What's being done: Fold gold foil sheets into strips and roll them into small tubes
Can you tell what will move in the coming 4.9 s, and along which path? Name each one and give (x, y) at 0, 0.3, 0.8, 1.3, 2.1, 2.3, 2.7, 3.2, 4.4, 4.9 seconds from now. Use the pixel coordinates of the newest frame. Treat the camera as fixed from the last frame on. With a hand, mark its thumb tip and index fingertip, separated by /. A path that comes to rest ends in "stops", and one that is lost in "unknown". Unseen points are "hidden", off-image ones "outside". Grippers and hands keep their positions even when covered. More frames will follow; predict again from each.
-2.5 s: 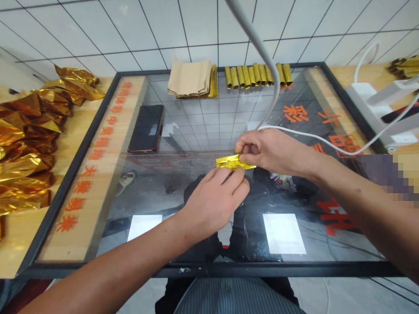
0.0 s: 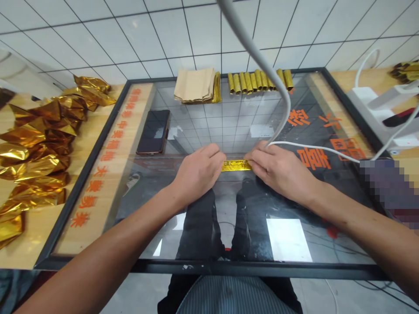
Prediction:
folded gold foil strip: (235, 166) (235, 166) (235, 166) (240, 165) (244, 165) (240, 166) (239, 176) (239, 176) (240, 158) (242, 158)
left hand: (221, 161)/(221, 167) (221, 163)/(223, 169) (223, 169)/(220, 175) (229, 171)/(223, 174) (229, 173)/(238, 167) (229, 177)/(236, 170) (234, 183)/(241, 176) (236, 186)/(239, 179) (233, 160)/(234, 161) (235, 156)/(235, 161)
right hand: (251, 162)/(247, 165) (253, 163)/(250, 168) (257, 165)/(251, 170) (261, 165)/(252, 167) (266, 160)/(250, 159) (264, 159)/(254, 159) (256, 166)/(250, 171) (257, 163)/(252, 169) (265, 173)/(250, 162) (267, 175)/(248, 161)

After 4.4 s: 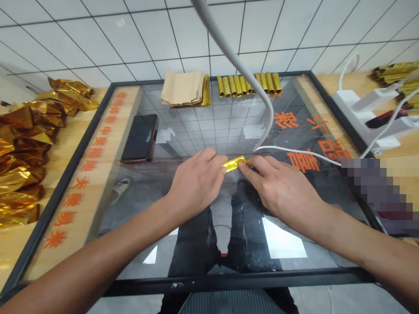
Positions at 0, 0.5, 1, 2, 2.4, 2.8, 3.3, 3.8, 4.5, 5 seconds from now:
left hand: (223, 166)/(225, 167) (226, 162)/(226, 166) (221, 166)/(228, 167) (228, 173)/(234, 165) (228, 172)/(235, 165) (229, 172)/(236, 164) (228, 173)/(235, 164) (217, 164)/(227, 157) (221, 195)/(227, 174) (209, 194)/(214, 179)
right hand: (257, 178)/(242, 167) (259, 180)/(240, 166) (257, 179)/(242, 166) (257, 178)/(241, 166) (259, 172)/(243, 156) (259, 166)/(242, 157) (259, 167)/(242, 155) (258, 173)/(240, 158) stops

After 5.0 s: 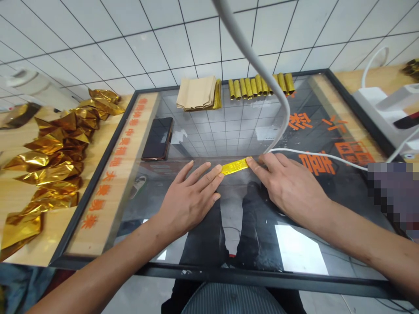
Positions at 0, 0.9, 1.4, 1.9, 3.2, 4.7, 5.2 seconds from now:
folded gold foil strip: (234, 167) (240, 165) (241, 164) (238, 164) (237, 166) (243, 163) (244, 163)
left hand: (217, 191)/(222, 178) (247, 200)/(245, 173) (248, 199)/(245, 173) (248, 199)/(246, 173) (223, 183)/(235, 175) (241, 189)/(241, 170) (241, 190)/(241, 170)
right hand: (266, 174)/(250, 158) (271, 167)/(250, 153) (271, 167)/(251, 153) (264, 171)/(245, 155) (258, 175)/(243, 166) (275, 166)/(259, 152) (268, 172)/(257, 161)

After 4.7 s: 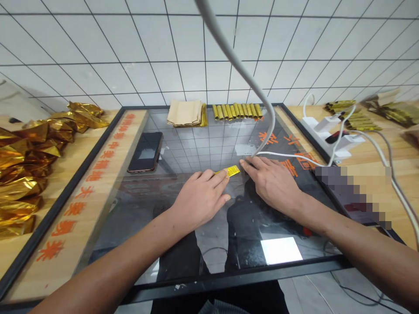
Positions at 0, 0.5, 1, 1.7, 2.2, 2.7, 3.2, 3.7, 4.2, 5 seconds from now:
folded gold foil strip: (229, 172) (230, 172) (228, 173) (222, 175) (222, 174) (226, 173) (226, 172) (221, 172) stops
left hand: (229, 195)/(228, 178) (229, 196)/(228, 178) (228, 194)/(229, 178) (213, 196)/(217, 181) (217, 180)/(214, 179) (223, 178)/(216, 183) (221, 175)/(216, 182) (215, 174)/(213, 181) (212, 171)/(210, 180) (215, 174)/(213, 175)
right hand: (255, 172)/(242, 162) (251, 178)/(240, 170) (250, 174)/(236, 164) (246, 180)/(229, 171) (243, 180)/(229, 172) (243, 175)/(229, 171) (233, 173)/(230, 175) (231, 169)/(232, 173) (229, 165)/(231, 169) (229, 168)/(228, 167)

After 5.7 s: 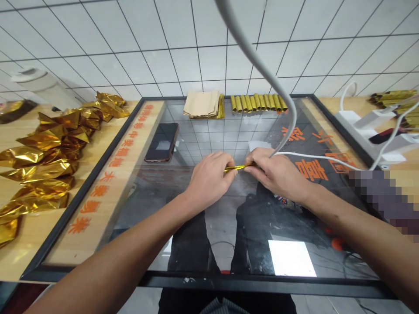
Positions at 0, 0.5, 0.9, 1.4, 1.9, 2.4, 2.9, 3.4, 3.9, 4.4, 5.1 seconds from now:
left hand: (232, 170)/(231, 172) (235, 170)/(240, 170) (235, 170)/(238, 176) (232, 170)/(232, 171) (232, 168)/(230, 175) (236, 169)/(230, 179) (240, 171)/(236, 180) (235, 167)/(235, 175) (237, 173)/(240, 175) (240, 171)/(242, 179) (245, 167)/(241, 172)

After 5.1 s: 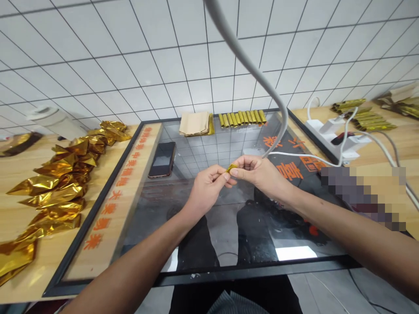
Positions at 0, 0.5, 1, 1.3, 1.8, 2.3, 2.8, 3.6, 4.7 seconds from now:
folded gold foil strip: (229, 170) (226, 179) (230, 185) (234, 190) (231, 184) (236, 181) (238, 190) (223, 175) (230, 178)
left hand: (233, 174)/(231, 179) (230, 176)/(227, 187) (233, 180)/(230, 192) (236, 181)/(230, 191) (233, 177)/(227, 190) (230, 173)/(228, 179) (228, 173)/(223, 182) (226, 170)/(222, 182) (234, 179)/(230, 186)
right hand: (228, 172)/(232, 172) (227, 172)/(234, 176) (229, 170)/(238, 177) (230, 171)/(239, 176) (228, 171)/(234, 175) (229, 174)/(234, 181) (222, 180)/(229, 186) (224, 178)/(233, 186) (230, 180)/(230, 173)

